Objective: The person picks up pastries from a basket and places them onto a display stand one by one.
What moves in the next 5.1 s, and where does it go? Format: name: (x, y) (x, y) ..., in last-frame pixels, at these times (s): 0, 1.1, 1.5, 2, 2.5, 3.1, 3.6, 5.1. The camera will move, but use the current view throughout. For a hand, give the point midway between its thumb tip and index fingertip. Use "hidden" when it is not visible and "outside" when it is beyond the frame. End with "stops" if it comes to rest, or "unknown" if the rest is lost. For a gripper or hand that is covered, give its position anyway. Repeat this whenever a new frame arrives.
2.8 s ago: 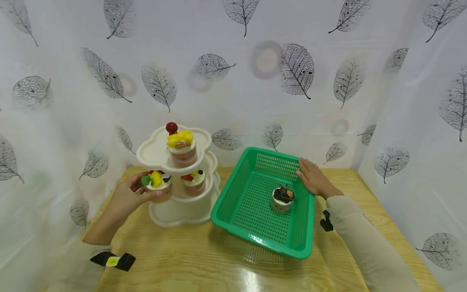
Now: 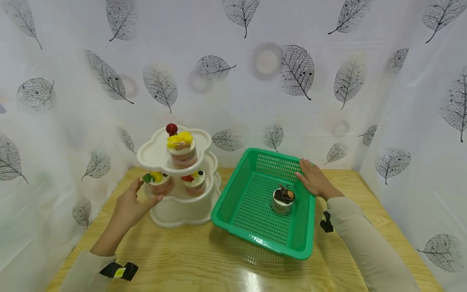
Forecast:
chocolate-topped cupcake: (283, 200) (283, 200) (283, 200) (283, 200) (282, 200) (282, 200) (282, 200) (270, 179)
left hand: (148, 186) (251, 193) (277, 174) (283, 183) (284, 196) (283, 197) (282, 198) (271, 176)

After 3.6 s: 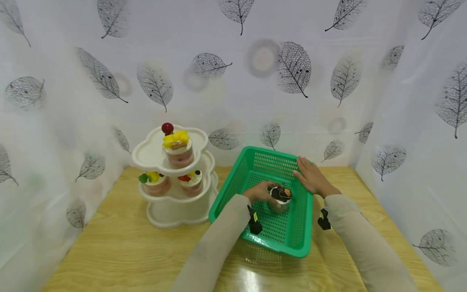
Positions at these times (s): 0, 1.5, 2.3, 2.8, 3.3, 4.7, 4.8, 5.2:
chocolate-topped cupcake: (279, 199) (268, 178) (228, 194) (203, 212) (181, 223) (164, 211) stops
left hand: (280, 196) (268, 175) (227, 193) (199, 211) (176, 221) (161, 206) stops

